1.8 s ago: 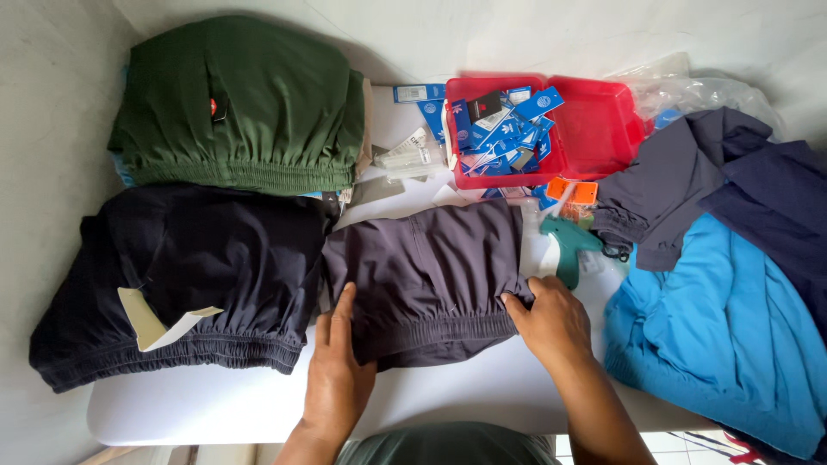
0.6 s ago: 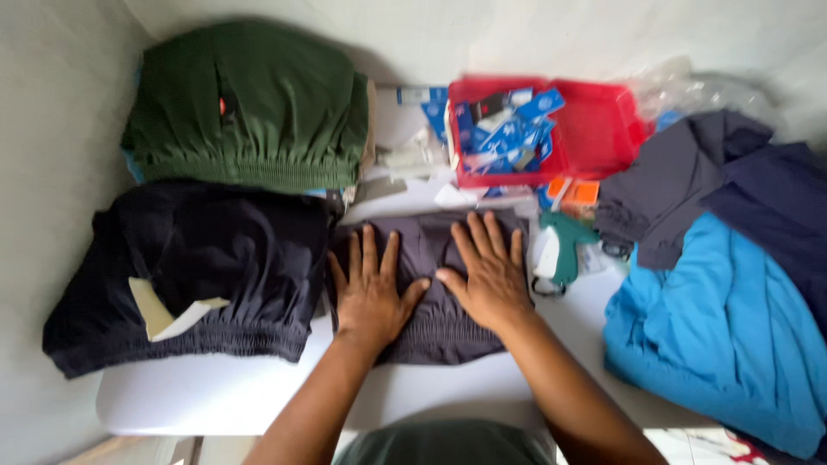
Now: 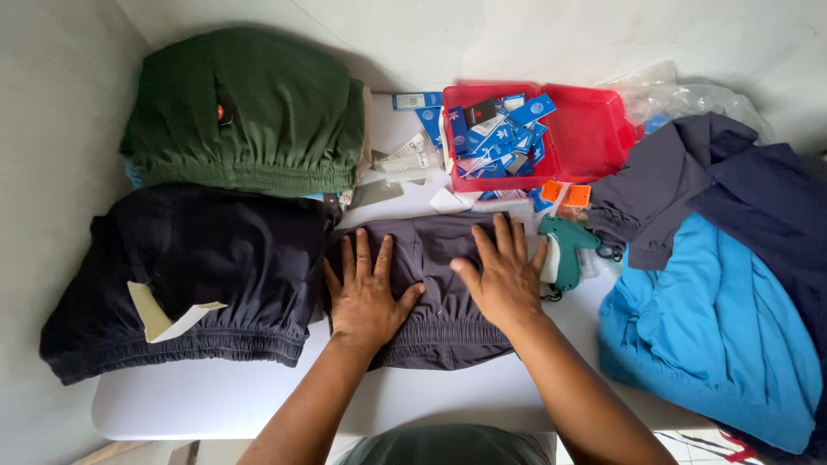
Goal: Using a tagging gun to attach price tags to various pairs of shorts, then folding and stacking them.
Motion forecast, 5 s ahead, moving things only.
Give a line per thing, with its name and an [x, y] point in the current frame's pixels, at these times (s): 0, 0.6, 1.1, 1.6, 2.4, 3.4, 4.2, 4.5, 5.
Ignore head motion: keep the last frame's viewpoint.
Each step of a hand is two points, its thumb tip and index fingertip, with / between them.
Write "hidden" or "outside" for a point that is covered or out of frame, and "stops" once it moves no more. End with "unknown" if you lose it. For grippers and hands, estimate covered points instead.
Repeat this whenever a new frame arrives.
white paper tag: [450, 201] [440, 202] [449, 167] [455, 253] [471, 256] [470, 255] [468, 251] [467, 252] [467, 269]
left hand: [425, 293]/[388, 247] [423, 288]/[434, 278] [445, 298]/[425, 267] [429, 286]/[421, 283] [444, 274]/[430, 268] [442, 270]/[424, 262] [432, 267]/[427, 263] [416, 259]/[418, 250] [421, 262]/[417, 245]
right hand: [458, 264]/[478, 234] [444, 220]/[452, 205] [451, 185]/[457, 180] [465, 245]/[463, 250] [474, 252]/[477, 242] [472, 250]/[472, 244] [473, 246]/[472, 242] [472, 247]/[471, 242] [466, 263]/[460, 262]

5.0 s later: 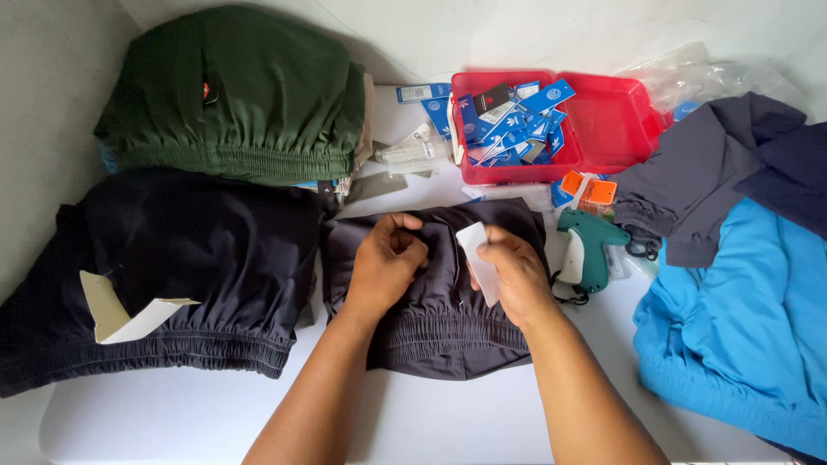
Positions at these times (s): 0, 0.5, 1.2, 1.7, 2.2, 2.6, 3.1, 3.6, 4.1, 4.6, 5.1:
white paper tag: [479, 261] [474, 264] [463, 288] [487, 262] [480, 282] [479, 287] [479, 284] [466, 293] [452, 291] [460, 287] [468, 276]
left hand: [426, 256]/[422, 238] [456, 273]/[445, 269] [442, 272]/[430, 254] [441, 267]/[449, 260] [450, 258]/[456, 259] [450, 271]/[449, 249] [450, 264]/[430, 261] [438, 268]/[422, 247] [433, 271]/[424, 245] [434, 261]/[439, 253] [452, 276]/[445, 248]
right hand: [478, 256]/[471, 256] [474, 252]/[467, 265] [462, 278]/[460, 260] [486, 254]/[476, 247] [474, 268]/[468, 258] [474, 272]/[470, 262] [479, 271]/[472, 264] [469, 272]/[463, 259] [452, 265]/[450, 252] [455, 264]/[455, 257] [460, 251]/[457, 250]

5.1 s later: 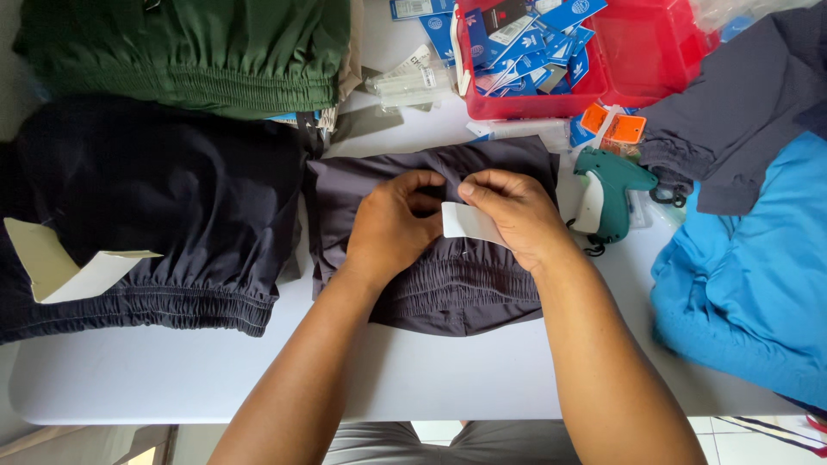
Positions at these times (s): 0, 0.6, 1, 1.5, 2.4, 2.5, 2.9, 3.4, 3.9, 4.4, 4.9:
white paper tag: [472, 223] [467, 253] [469, 253] [468, 253] [478, 243] [480, 243] [475, 242] [477, 174] stops
left hand: [453, 223]/[446, 192] [442, 212]/[422, 179] [444, 213]/[426, 177] [445, 212]/[435, 177] [446, 206]/[442, 204] [447, 206]/[442, 206] [443, 205]/[445, 208] [436, 202]/[446, 206] [437, 211]/[447, 211] [449, 215]/[445, 209] [446, 209]/[443, 203]
right hand: [462, 195]/[459, 194] [461, 225]/[458, 220] [468, 224]/[460, 212] [467, 224]/[461, 214] [473, 195]/[470, 200] [484, 189]/[475, 190] [484, 247]/[473, 214] [474, 187]/[481, 184] [469, 187]/[476, 187] [524, 177]/[547, 169] [592, 209]/[633, 190]

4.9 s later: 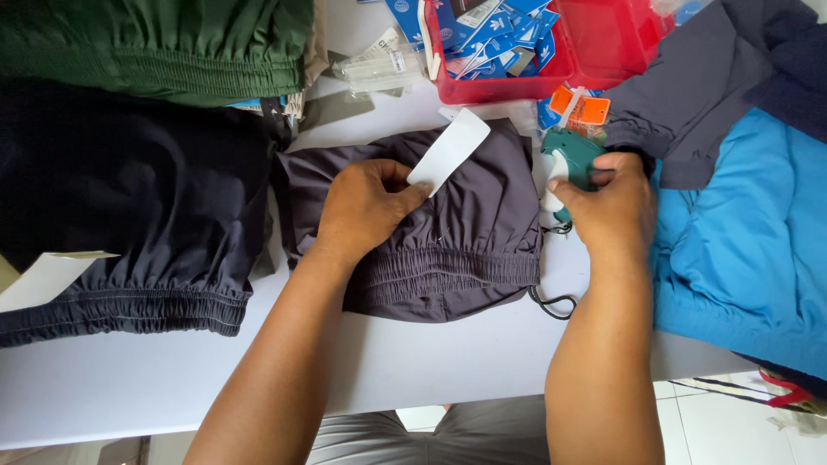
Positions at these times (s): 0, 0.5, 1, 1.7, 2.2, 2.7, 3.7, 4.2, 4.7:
white paper tag: [448, 152] [452, 155] [454, 151] [437, 143] [451, 148] [433, 139] [422, 148] [424, 141] [415, 114]
teal tagging gun: [572, 163] [580, 154] [602, 149] [473, 184] [466, 185] [463, 181] [467, 188] [462, 188] [444, 187]
left hand: [423, 196]/[419, 189] [422, 197]/[419, 185] [422, 186]/[422, 186] [422, 195]/[422, 168] [418, 196]/[422, 169] [418, 188]/[424, 160] [402, 186]/[392, 142] [404, 182]/[390, 136] [411, 164]/[367, 138]
right hand: [564, 190]/[601, 170] [581, 178]/[629, 151] [596, 174]/[626, 144] [469, 221]/[467, 183] [465, 226]/[461, 185] [475, 209]/[475, 170] [453, 221]/[461, 227] [452, 220]/[459, 228] [447, 207]/[447, 192]

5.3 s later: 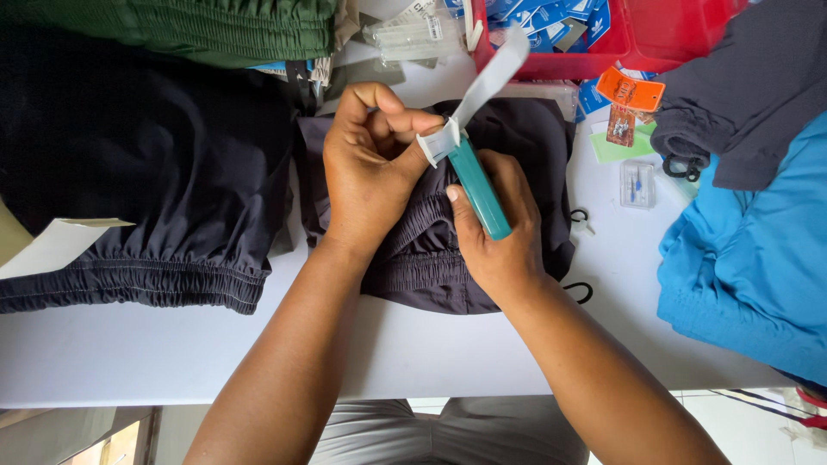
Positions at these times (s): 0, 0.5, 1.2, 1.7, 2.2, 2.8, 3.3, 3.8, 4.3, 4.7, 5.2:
white paper tag: [491, 78] [499, 94] [490, 96] [474, 123] [478, 129] [485, 121] [483, 122] [473, 122] [476, 128] stops
teal tagging gun: [474, 183] [484, 181] [501, 174] [502, 170] [486, 184] [471, 189] [476, 185] [508, 170] stops
left hand: [447, 139]/[399, 124] [446, 140]/[399, 132] [419, 128]/[420, 123] [418, 120]/[418, 114] [421, 126]/[424, 126] [436, 130]/[435, 133] [434, 130]/[430, 123] [413, 137]/[424, 121] [421, 132]/[427, 125] [432, 143]/[431, 124] [440, 149]/[429, 125]
right hand: [461, 193]/[475, 171] [459, 192]/[465, 172] [463, 190]/[461, 182] [467, 191]/[460, 179] [472, 183]/[471, 172] [465, 178]/[470, 167] [462, 181]/[468, 172] [476, 181]/[466, 176] [476, 185]/[472, 181] [482, 190]/[475, 182] [482, 189]/[475, 184]

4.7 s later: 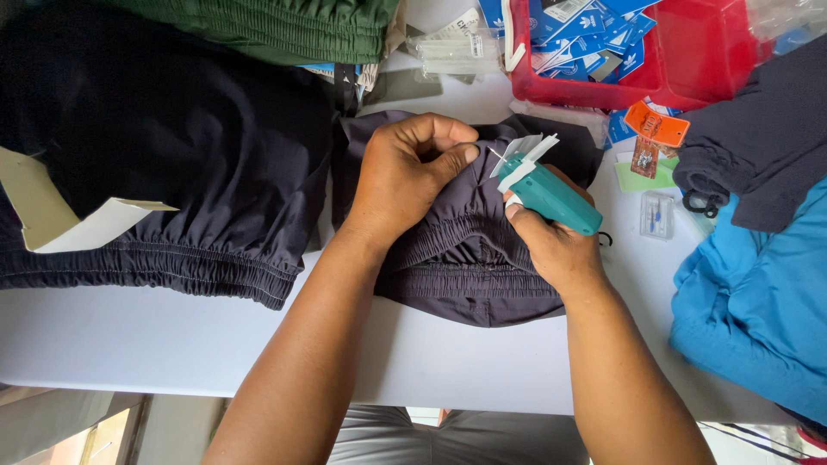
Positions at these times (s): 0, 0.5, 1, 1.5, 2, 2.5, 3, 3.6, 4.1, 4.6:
gray-purple folded shorts: [465, 220] [465, 219] [466, 219] [464, 218] [463, 219] [464, 219] [467, 219] [455, 219] stops
white paper tag: [519, 152] [516, 151] [515, 151] [513, 150] [511, 148] [520, 144] [525, 142] [524, 143] [526, 142] [533, 139]
left hand: [475, 159]/[476, 140] [483, 166]/[475, 142] [481, 163]/[478, 144] [476, 160]/[475, 136] [480, 159]/[468, 123] [481, 163]/[472, 130] [490, 162]/[477, 146] [490, 155]/[486, 144] [487, 156]/[484, 146] [489, 161]/[490, 155]
right hand: [516, 208]/[510, 200] [515, 207]/[510, 202] [515, 205]/[510, 200] [515, 204]/[510, 199] [510, 200]/[508, 196] [504, 196]/[507, 188] [506, 196]/[511, 190] [506, 196]/[512, 188] [503, 197]/[512, 180] [502, 201]/[512, 178]

